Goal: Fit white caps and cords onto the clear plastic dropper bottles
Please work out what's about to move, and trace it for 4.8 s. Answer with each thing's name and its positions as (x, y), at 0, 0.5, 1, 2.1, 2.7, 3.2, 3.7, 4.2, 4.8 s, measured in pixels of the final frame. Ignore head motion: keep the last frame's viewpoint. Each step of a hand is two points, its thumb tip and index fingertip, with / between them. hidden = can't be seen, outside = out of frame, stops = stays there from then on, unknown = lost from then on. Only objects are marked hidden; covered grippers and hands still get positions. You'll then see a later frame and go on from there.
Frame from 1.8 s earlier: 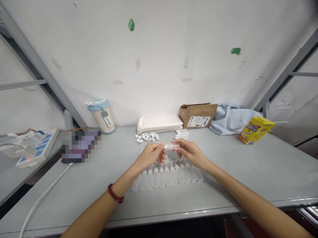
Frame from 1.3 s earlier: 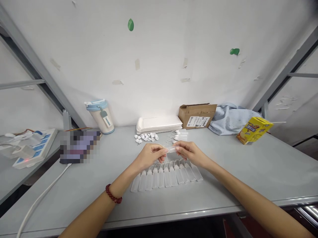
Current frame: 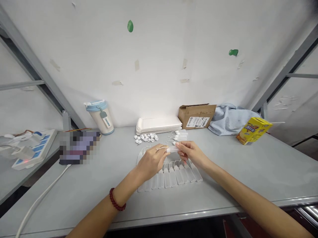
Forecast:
clear plastic dropper bottle: (172, 149) (172, 148) (174, 144) (180, 144) (180, 147) (180, 147) (180, 147) hidden hidden
clear plastic dropper bottle: (196, 174) (196, 174) (196, 174) (196, 174) (196, 174) (197, 173) (190, 149) (173, 155) (177, 159)
white cap with cord: (166, 150) (167, 148) (169, 144) (174, 143) (174, 145) (174, 145) (174, 145) hidden hidden
white cap with cord: hidden hidden hidden hidden (141, 141) (142, 139) (150, 140) (167, 148) (170, 152)
left hand: (167, 153)/(171, 152) (169, 148)/(165, 159) (164, 144)/(163, 152) (140, 142)/(142, 140) (140, 143)/(142, 142) (142, 140)/(145, 138) (150, 142)/(152, 138) (168, 150)/(169, 148) (171, 152)/(175, 150)
right hand: (175, 143)/(181, 152) (174, 148)/(173, 149) (178, 140)/(179, 147) (178, 145)/(179, 142) (192, 159)/(205, 164) (194, 169)/(207, 171) (186, 146)/(196, 153) (175, 152)/(175, 156) (175, 153)/(176, 161)

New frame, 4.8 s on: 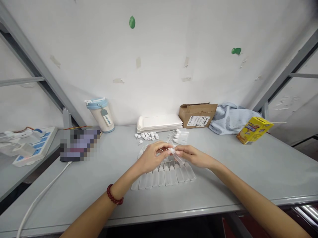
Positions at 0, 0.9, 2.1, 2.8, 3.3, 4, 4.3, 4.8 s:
clear plastic dropper bottle: (178, 157) (174, 151) (175, 148) (175, 148) (174, 150) (178, 148) stops
left hand: (172, 151)/(175, 149) (170, 148)/(170, 152) (169, 149)/(172, 151) (171, 150)/(172, 151) (169, 151)/(168, 159) (161, 145)/(166, 143) (141, 140)/(145, 137) (140, 142)/(143, 142)
right hand: (176, 151)/(177, 160) (175, 151)/(172, 147) (177, 147)/(176, 144) (178, 146)/(178, 146) (177, 148)/(177, 148) (181, 139)/(182, 142) (188, 132)/(190, 131) (181, 142)/(180, 140)

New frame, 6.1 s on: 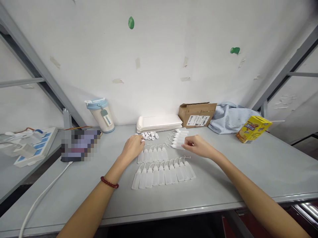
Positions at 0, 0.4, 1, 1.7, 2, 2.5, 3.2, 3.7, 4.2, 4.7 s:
clear plastic dropper bottle: (190, 171) (191, 171) (179, 155) (175, 154) (175, 152) (174, 147) stops
white cap with cord: (143, 140) (150, 142) (169, 154) (170, 148) stops
left hand: (142, 141)/(144, 140) (151, 143)/(152, 141) (170, 153)/(172, 152) (170, 150)/(171, 147) (170, 150)/(172, 148) (167, 148)/(169, 147) (169, 150)/(171, 150) (169, 146)/(166, 157) (170, 149)/(170, 149) (170, 151)/(172, 148)
right hand: (183, 146)/(190, 150) (188, 170)/(199, 172) (179, 158)/(183, 161) (176, 159)/(176, 163) (175, 157)/(174, 161) (174, 150)/(175, 149) (177, 142)/(180, 153) (175, 143)/(180, 154) (177, 142)/(179, 152) (177, 141)/(179, 151)

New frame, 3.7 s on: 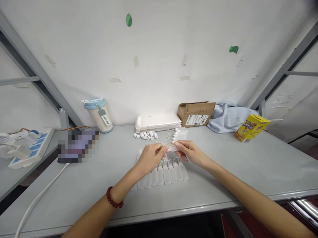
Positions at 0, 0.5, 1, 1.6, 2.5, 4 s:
left hand: (168, 146)/(165, 157) (169, 148)/(169, 148) (169, 151)/(171, 148) (171, 151)/(170, 150) (170, 150)/(168, 150) (168, 145)/(166, 157)
right hand: (175, 143)/(179, 153) (176, 141)/(179, 152) (176, 141)/(178, 151) (175, 141)/(177, 152) (176, 145)/(175, 150) (173, 149)/(170, 148)

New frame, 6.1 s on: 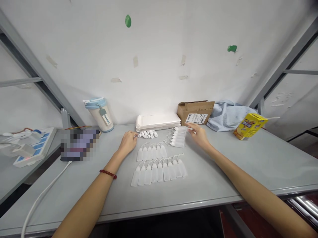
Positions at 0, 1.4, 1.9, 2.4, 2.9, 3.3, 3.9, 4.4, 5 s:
clear plastic dropper bottle: (182, 169) (185, 164) (175, 143) (173, 148) (172, 149) stops
white cap with cord: (138, 135) (157, 141) (166, 144) (167, 146) stops
left hand: (135, 137)/(139, 135) (160, 142)/(158, 138) (168, 147)/(169, 143) (168, 146)/(167, 144) (167, 147)/(168, 146) (168, 145)/(168, 143) (162, 139)/(159, 138) (169, 147)/(169, 146) (169, 145)/(167, 151)
right hand: (189, 129)/(184, 124) (183, 164)/(192, 166) (173, 148)/(178, 145) (171, 150)/(175, 148) (169, 151)/(174, 149) (169, 151)/(174, 150) (169, 149)/(174, 148) stops

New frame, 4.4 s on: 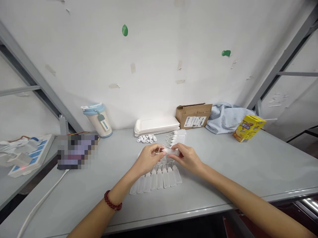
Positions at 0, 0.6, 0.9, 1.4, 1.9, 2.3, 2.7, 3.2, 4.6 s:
clear plastic dropper bottle: (171, 152) (170, 153) (171, 153) (171, 154) (172, 153) (172, 153) (172, 154) (174, 153) (181, 132)
white cap with cord: (165, 151) (164, 152) (165, 152) (166, 153) (167, 152) (168, 153) (167, 154) (169, 153) (176, 132)
left hand: (168, 152)/(168, 151) (168, 150)/(166, 156) (168, 151)/(166, 160) (167, 151)/(164, 162) (168, 151)/(166, 162) (170, 152)/(165, 165) (169, 153)/(166, 165) (170, 152)/(167, 165) (139, 142)/(142, 142)
right hand: (169, 155)/(172, 152) (170, 155)/(171, 152) (170, 155)/(170, 151) (170, 156)/(168, 151) (171, 152)/(168, 155) (171, 148)/(175, 159) (172, 148)/(173, 159) (172, 148)/(176, 152) (186, 135)/(184, 136)

